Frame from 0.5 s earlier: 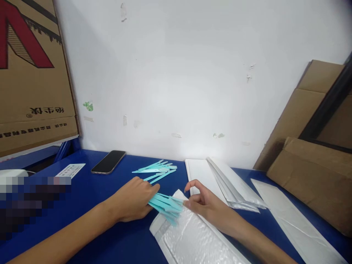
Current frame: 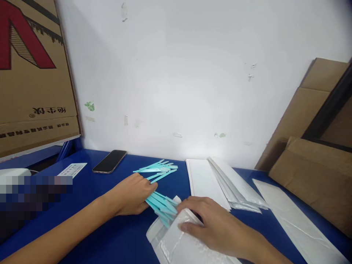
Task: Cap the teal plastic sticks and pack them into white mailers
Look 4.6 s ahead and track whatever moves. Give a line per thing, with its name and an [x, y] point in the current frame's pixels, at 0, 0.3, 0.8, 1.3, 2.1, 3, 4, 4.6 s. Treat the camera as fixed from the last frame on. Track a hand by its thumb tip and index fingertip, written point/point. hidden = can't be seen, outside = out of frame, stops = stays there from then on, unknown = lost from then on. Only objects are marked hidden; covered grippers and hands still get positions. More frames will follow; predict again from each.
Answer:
bundle of teal plastic sticks: [156, 202] [157, 204] [160, 211] [164, 219] [164, 208] [183, 174] hidden hidden
white bubble mailer: [190, 246] [189, 247] [189, 246] [187, 248] [189, 241] [199, 226] [180, 205] [178, 224]
left hand: [148, 196]/[148, 196] [148, 198]/[149, 198] [155, 203]/[154, 203] [160, 203]/[173, 200] [156, 195]/[162, 187] [169, 186]/[172, 207] [166, 191]/[171, 194] [173, 190]/[170, 207]
right hand: [182, 224]/[176, 218] [182, 229]/[179, 226] [178, 223]/[180, 223] [173, 215]/[177, 218] [179, 201]/[174, 204] [200, 179]/[194, 172] [198, 203]/[193, 194] [195, 179]/[192, 190]

